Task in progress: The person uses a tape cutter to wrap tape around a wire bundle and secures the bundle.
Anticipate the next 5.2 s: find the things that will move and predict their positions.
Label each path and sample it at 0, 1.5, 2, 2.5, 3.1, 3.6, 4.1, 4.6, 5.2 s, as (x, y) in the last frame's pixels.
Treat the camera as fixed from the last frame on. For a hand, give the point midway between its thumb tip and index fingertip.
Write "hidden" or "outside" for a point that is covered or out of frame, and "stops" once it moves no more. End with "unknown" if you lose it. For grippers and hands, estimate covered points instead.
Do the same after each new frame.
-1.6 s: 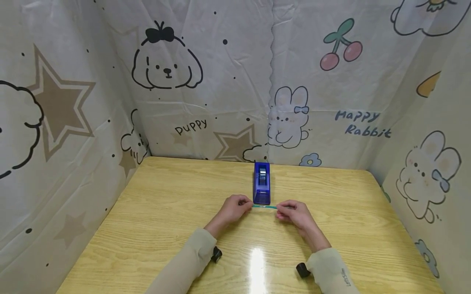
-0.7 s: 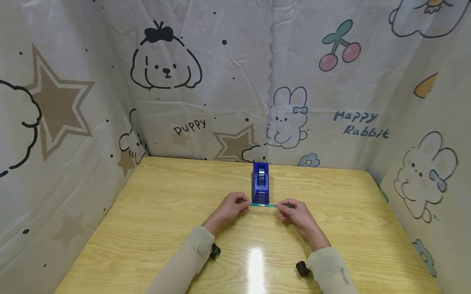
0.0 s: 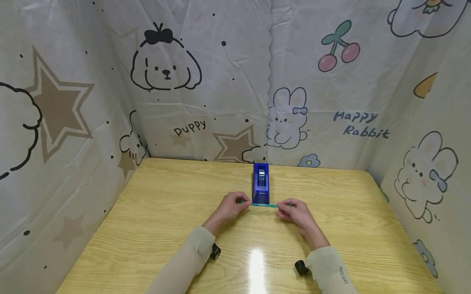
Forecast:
left hand: (250, 202) (251, 200) (250, 198) (251, 199) (253, 195) stops
right hand: (277, 202) (276, 200) (276, 200) (276, 200) (275, 200) (275, 200) (273, 199) (265, 197) (262, 196)

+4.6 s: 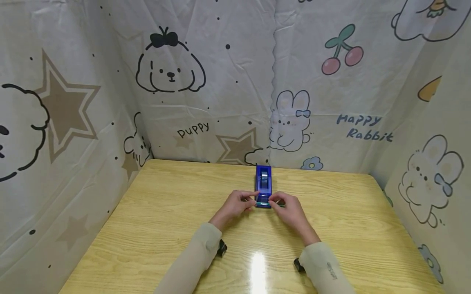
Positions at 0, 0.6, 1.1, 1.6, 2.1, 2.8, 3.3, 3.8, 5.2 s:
left hand: (257, 196) (257, 196) (257, 196) (257, 196) (256, 197) (257, 198) (256, 197) (254, 202) (254, 208)
right hand: (268, 200) (264, 198) (264, 198) (264, 199) (263, 203) (263, 202) (264, 202) (264, 202) (264, 209)

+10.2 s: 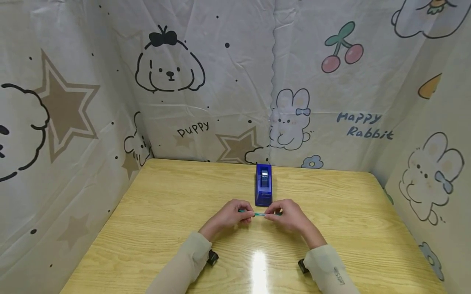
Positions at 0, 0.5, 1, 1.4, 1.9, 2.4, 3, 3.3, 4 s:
green wire bundle: (260, 214) (262, 215) (262, 214) (263, 215) (262, 214) (258, 220) (254, 227) stops
left hand: (252, 213) (250, 213) (248, 212) (249, 213) (245, 209) (239, 214) (234, 223) stops
right hand: (264, 214) (269, 215) (276, 213) (279, 214) (280, 214) (276, 219) (272, 226) stops

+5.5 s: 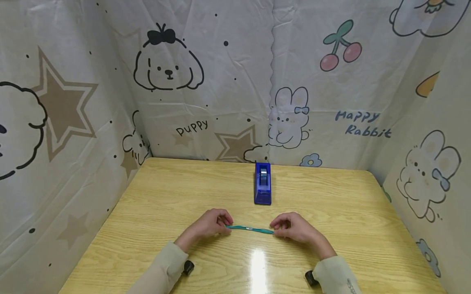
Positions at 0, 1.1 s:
left hand: (231, 225) (191, 175)
right hand: (271, 227) (310, 191)

